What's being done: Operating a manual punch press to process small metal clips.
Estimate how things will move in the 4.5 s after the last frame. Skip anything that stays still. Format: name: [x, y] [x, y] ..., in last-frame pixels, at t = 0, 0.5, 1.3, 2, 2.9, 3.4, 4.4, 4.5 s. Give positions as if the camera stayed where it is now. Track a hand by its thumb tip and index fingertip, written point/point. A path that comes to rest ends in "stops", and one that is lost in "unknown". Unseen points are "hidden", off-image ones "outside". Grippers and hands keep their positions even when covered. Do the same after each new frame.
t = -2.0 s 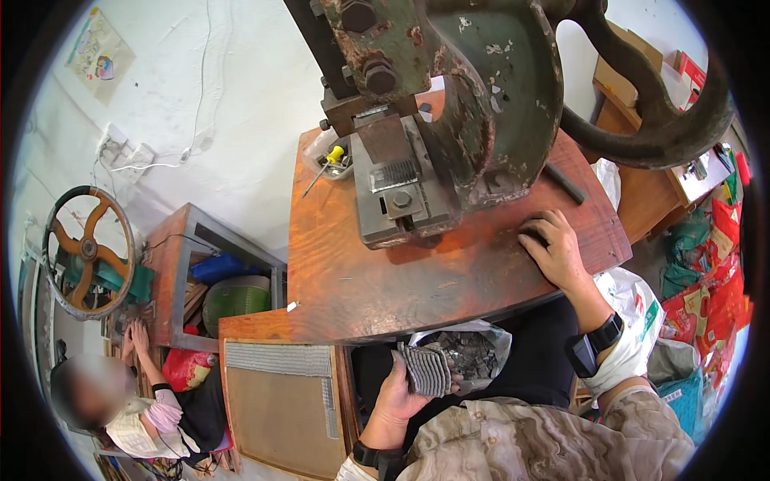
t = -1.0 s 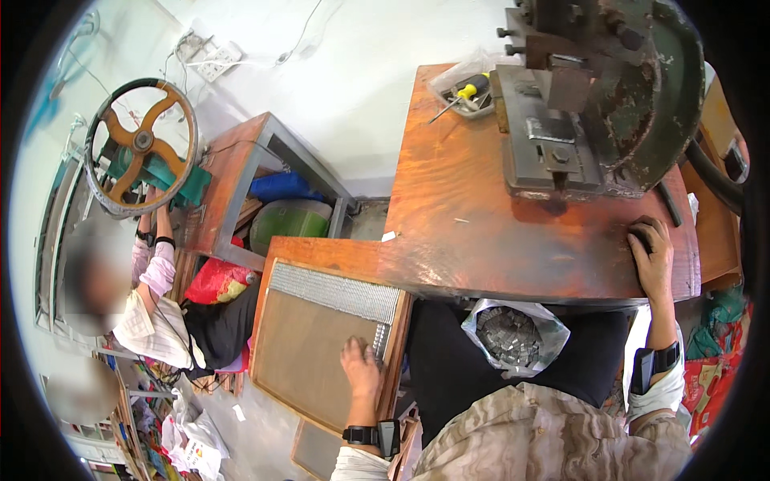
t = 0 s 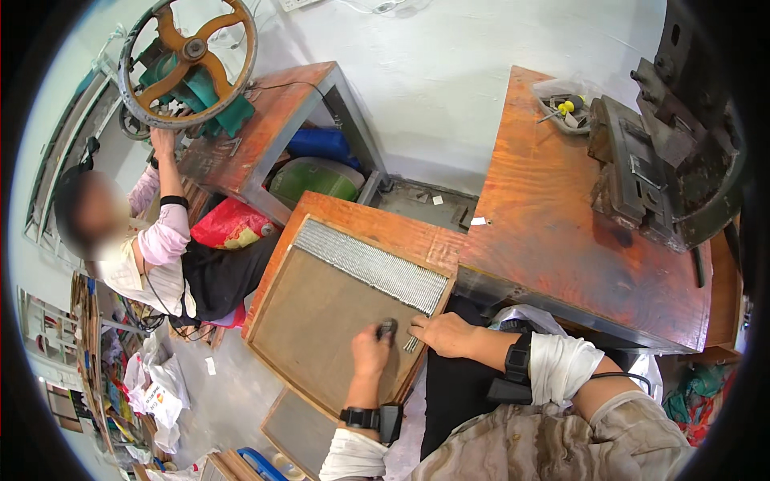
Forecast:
stack of metal clips: [386, 328] [400, 335] [309, 238] [309, 243] [309, 243] [309, 243] hidden hidden
stack of metal clips: hidden hidden hidden [291, 259] [330, 312] [412, 329] [592, 282] [598, 277]
left hand: [389, 333]/[382, 323] [414, 336]/[407, 327] [318, 245]/[303, 238] [298, 264]/[292, 254] [328, 327]/[320, 312] [417, 342]/[403, 321] [581, 294]/[588, 260] [587, 294]/[596, 260]
right hand: [431, 340]/[416, 331] [433, 329]/[408, 312] [437, 341]/[418, 328] [436, 339]/[420, 327] [433, 339]/[418, 326] [486, 342]/[461, 328] [629, 322]/[637, 295] [626, 312]/[638, 268]

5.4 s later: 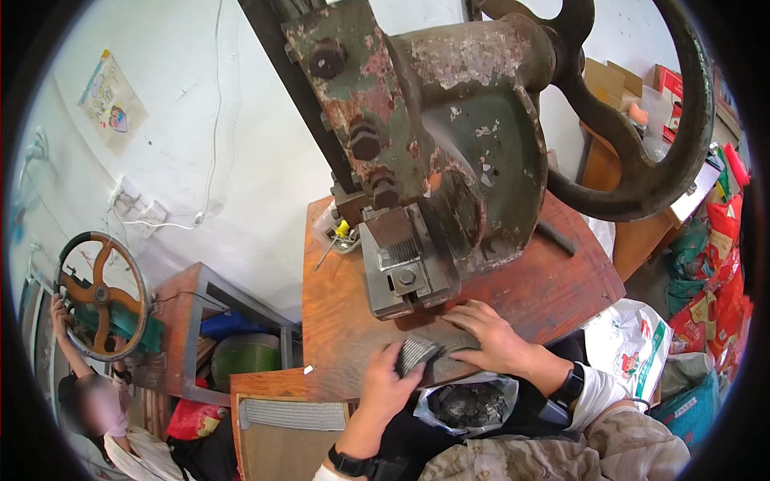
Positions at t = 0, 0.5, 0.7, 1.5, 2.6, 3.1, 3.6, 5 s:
stack of metal clips: [417, 355] [379, 254] [384, 243] [399, 252] [386, 260] [398, 258] [388, 266] [356, 298]
dark press handwheel with red grip: [608, 78] [608, 78] [608, 78] [608, 78] [608, 78] [568, 58] [591, 41] [591, 62]
left hand: [421, 368]/[405, 339] [394, 254]/[370, 249] [405, 238]/[374, 234] [381, 259]/[376, 238] [369, 266]/[366, 246] [380, 260]/[380, 238] [368, 267]/[370, 250] [356, 312]/[346, 301]
right hand: [455, 358]/[447, 315] [463, 363]/[454, 337] [463, 362]/[454, 340] [400, 268]/[421, 222] [435, 273]/[432, 206] [673, 98]/[673, 80] unknown

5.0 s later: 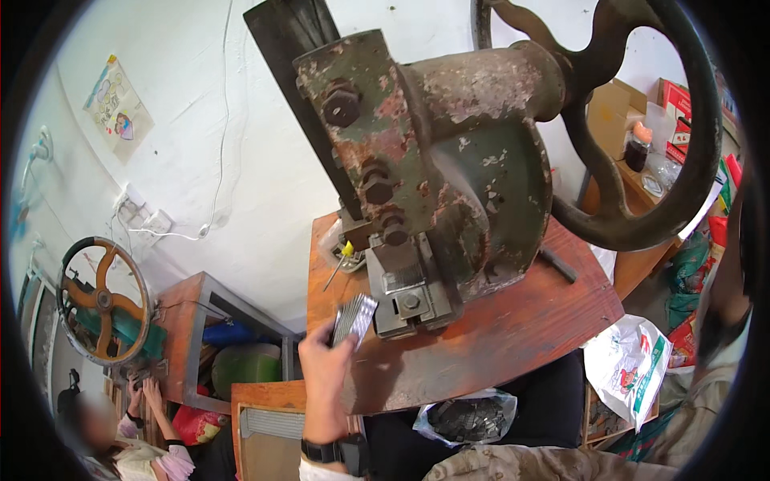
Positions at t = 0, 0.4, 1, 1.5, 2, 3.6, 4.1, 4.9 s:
stack of metal clips: [354, 321] [405, 368] [367, 397] [401, 432] [294, 441] [250, 431] [251, 426] [244, 448]
left hand: [354, 336]/[343, 324] [403, 388]/[384, 364] [340, 382]/[373, 375] [373, 417]/[411, 415] [299, 436]/[289, 434] [250, 432]/[245, 432] [254, 431]/[246, 428] [248, 441]/[247, 441]
right hand: [661, 280]/[677, 240] [527, 339]/[526, 323] [524, 331]/[527, 321] [526, 327]/[528, 319] [536, 322]/[536, 316] [577, 302]/[574, 296] [579, 301]/[578, 294] [541, 325]/[543, 318]

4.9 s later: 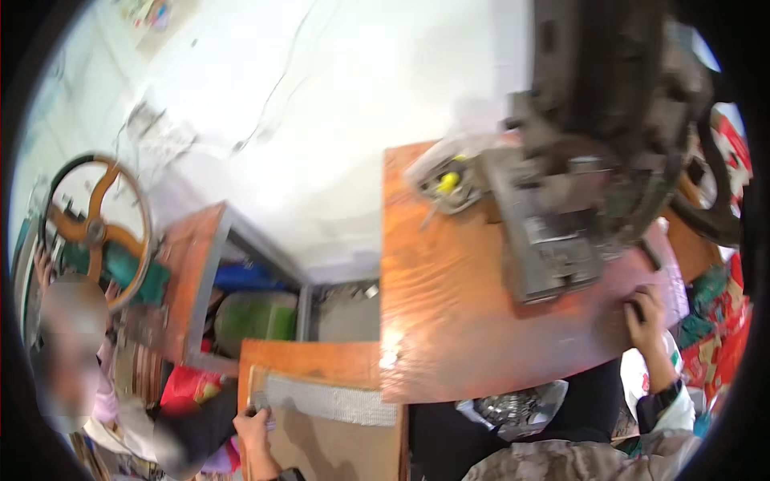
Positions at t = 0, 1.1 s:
stack of metal clips: [260, 416] [513, 226]
left hand: [266, 408]/[264, 406] [492, 217]/[490, 194]
right hand: [630, 308]/[633, 301] [604, 303]/[611, 281]

